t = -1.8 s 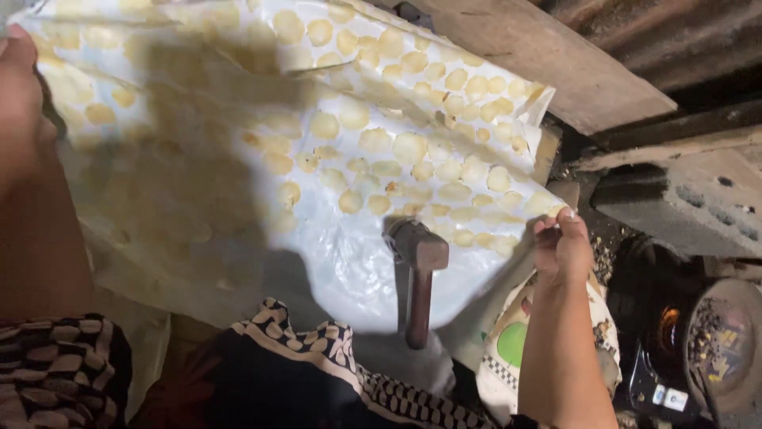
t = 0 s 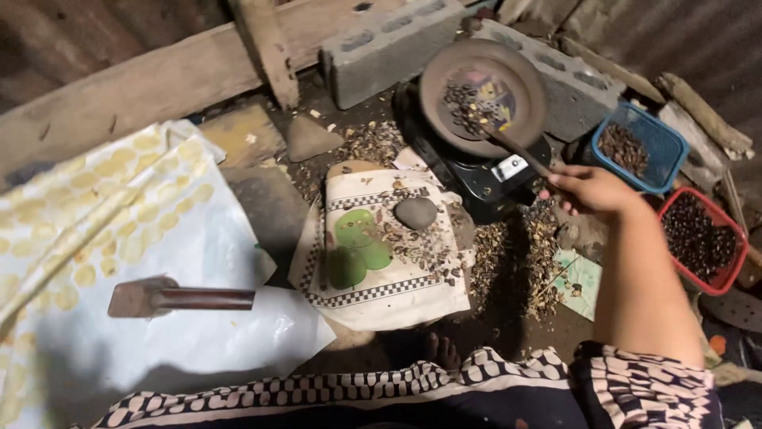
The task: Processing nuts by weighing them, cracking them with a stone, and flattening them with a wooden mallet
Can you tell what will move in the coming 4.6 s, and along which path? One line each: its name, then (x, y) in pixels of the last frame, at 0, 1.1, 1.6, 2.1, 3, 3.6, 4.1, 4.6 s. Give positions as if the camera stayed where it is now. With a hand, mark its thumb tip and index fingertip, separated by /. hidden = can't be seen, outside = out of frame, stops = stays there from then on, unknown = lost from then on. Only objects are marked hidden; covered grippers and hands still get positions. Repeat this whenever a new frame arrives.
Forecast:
perforated metal spatula with wooden handle: (500, 137) (511, 142) (530, 175) (504, 164) (501, 155) (512, 150) stops
cloth with green apple print: (381, 250) (381, 250) (381, 250) (381, 250) (381, 250) (378, 251) (458, 220) (389, 238)
round grey stone: (416, 212) (416, 212) (416, 212) (416, 212) (416, 212) (409, 217) (545, 195) (433, 256)
batch of dark roasted nuts: (462, 105) (480, 121) (480, 121) (485, 131) (485, 126) (487, 119) stops
right hand: (559, 179)/(548, 180) (498, 148)/(511, 143) (474, 127)/(480, 123) (555, 204)/(544, 197) (547, 201)/(543, 190) (413, 240)/(404, 206) (526, 212)/(547, 172) (422, 255)/(418, 248)

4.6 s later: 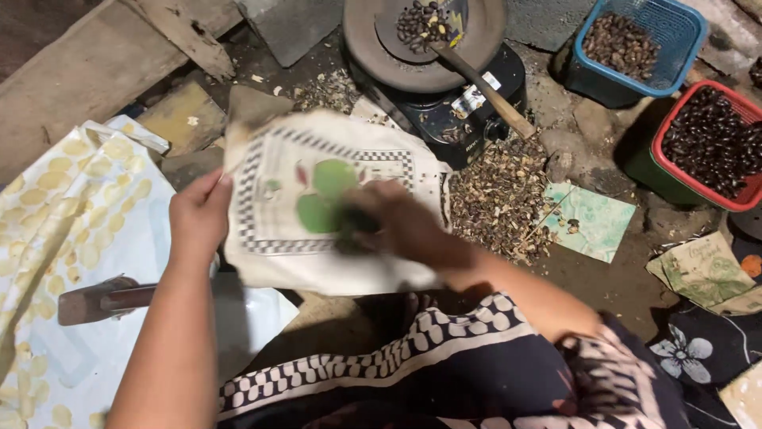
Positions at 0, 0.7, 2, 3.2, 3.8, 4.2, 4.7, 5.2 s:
perforated metal spatula with wooden handle: (456, 62) (446, 58) (440, 69) (425, 73) (384, 155) (427, 140) (740, 165) (707, 178)
round grey stone: (357, 220) (354, 225) (369, 232) stops
batch of dark roasted nuts: (423, 25) (417, 23) (409, 23) (383, 40) (339, 199) stops
left hand: (231, 182)/(225, 172) (361, 256)/(352, 208) (338, 209)/(323, 189) (342, 211)/(316, 185) (353, 219)/(308, 182) (351, 226)/(327, 205) (360, 254)/(318, 202) (357, 254)/(315, 202)
right hand: (339, 225)/(335, 216) (501, 83)/(494, 77) (503, 108)/(498, 92) (506, 126)/(496, 108) (480, 210)/(462, 188) (506, 212)/(495, 184) (707, 223)/(718, 198) (725, 204)/(709, 210)

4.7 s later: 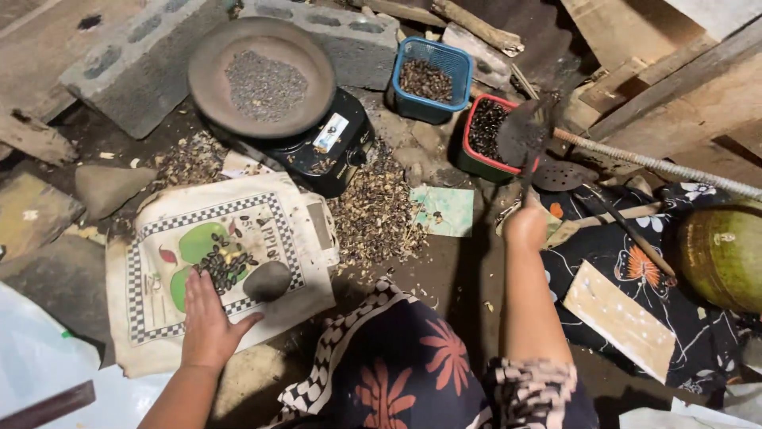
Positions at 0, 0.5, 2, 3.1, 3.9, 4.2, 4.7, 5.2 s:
perforated metal spatula with wooden handle: (529, 167) (514, 179) (457, 133) (328, 81) (313, 102) (305, 103) stops
round grey stone: (267, 281) (267, 281) (267, 281) (267, 281) (267, 281) (256, 290) (263, 254) (271, 249)
scoop of dark nuts: (491, 129) (491, 129) (410, 91) (269, 79) (268, 101) stops
left hand: (262, 314)/(203, 273) (260, 315)/(201, 274) (274, 314)/(216, 266) (276, 316)/(219, 271) (268, 311)/(215, 267) (225, 280)/(199, 261) (226, 247)/(229, 235) (230, 244)/(229, 238)
right hand: (525, 211)/(526, 191) (532, 194)/(524, 201) (488, 184)/(488, 171) (357, 142)/(353, 120) (317, 150)/(321, 147) (269, 312)/(247, 298) (259, 264)/(244, 236) (266, 258)/(262, 233)

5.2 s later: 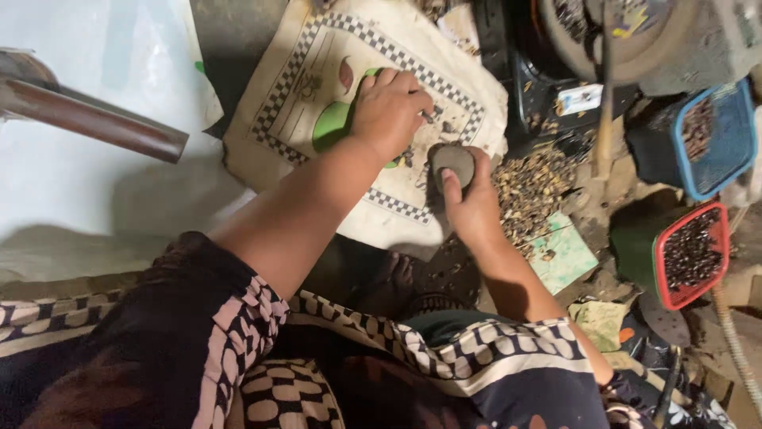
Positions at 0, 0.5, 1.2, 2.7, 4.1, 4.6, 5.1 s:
round grey stone: (452, 166) (453, 115) (440, 133) (446, 113) (438, 116) (432, 85) (428, 117)
left hand: (421, 117)/(429, 112) (422, 151)/(427, 113) (412, 136)/(409, 120) (401, 127)/(404, 98) (382, 116)/(382, 102) (388, 114)/(391, 109) (379, 97)/(386, 74)
right hand: (450, 174)/(470, 147) (456, 120)/(488, 87) (436, 140)/(465, 105) (432, 127)/(453, 88) (432, 133)/(451, 96) (428, 105)/(451, 72) (428, 135)/(445, 104)

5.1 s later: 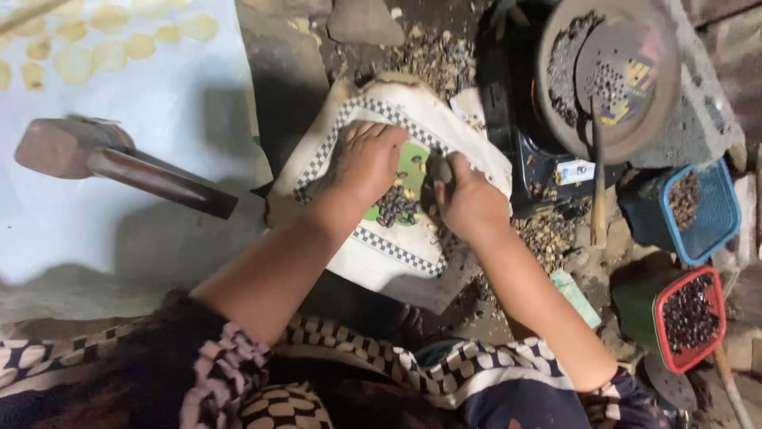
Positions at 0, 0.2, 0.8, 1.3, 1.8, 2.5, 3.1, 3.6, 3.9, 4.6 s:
round grey stone: (441, 170) (420, 157) (428, 159) (461, 137) (452, 145) (421, 148) (475, 218) (475, 202) stops
left hand: (401, 154)/(407, 136) (408, 172)/(401, 153) (408, 158)/(402, 152) (399, 167)/(400, 166) (409, 147)/(408, 141) (395, 155)/(399, 141) (411, 161)/(412, 161) (395, 183)/(405, 177) (416, 188)/(420, 192) (407, 215)/(411, 215)
right hand: (440, 185)/(454, 160) (425, 173)/(437, 138) (429, 177)/(433, 146) (451, 144)/(467, 119) (446, 158)/(460, 133) (420, 156)/(437, 139) (460, 243)/(470, 203) (437, 207)/(439, 210) (453, 199)/(452, 185) (455, 195)/(457, 192)

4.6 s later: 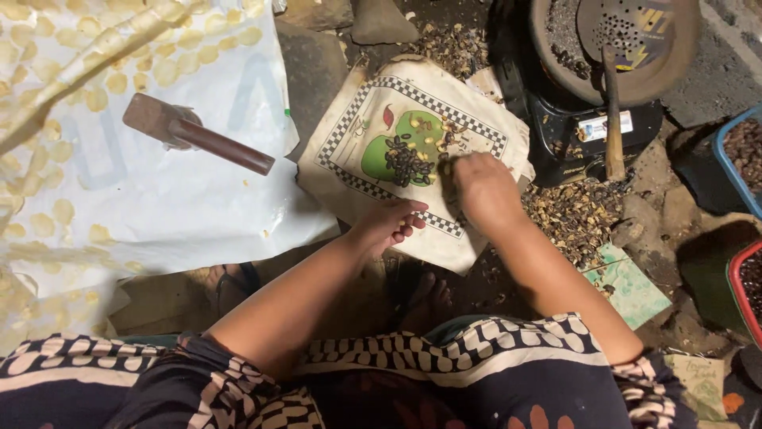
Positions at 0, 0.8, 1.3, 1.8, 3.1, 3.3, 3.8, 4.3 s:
handful of pale yellow nut kernels: (423, 126) (423, 126) (423, 126) (423, 126) (437, 120) (384, 180) (398, 171) (387, 164)
left hand: (416, 206)/(423, 207) (415, 207)/(413, 199) (399, 188)/(415, 190) (361, 149)/(374, 148) (410, 156)/(409, 151) (369, 151)/(384, 165) (397, 140)/(405, 148) (388, 132)/(393, 140)
right hand: (458, 178)/(461, 175) (431, 196)/(427, 197) (443, 172)/(444, 171) (446, 119)/(446, 118) (416, 128)/(417, 118) (411, 133)/(414, 127) (431, 151)/(429, 145) (428, 152)/(421, 146)

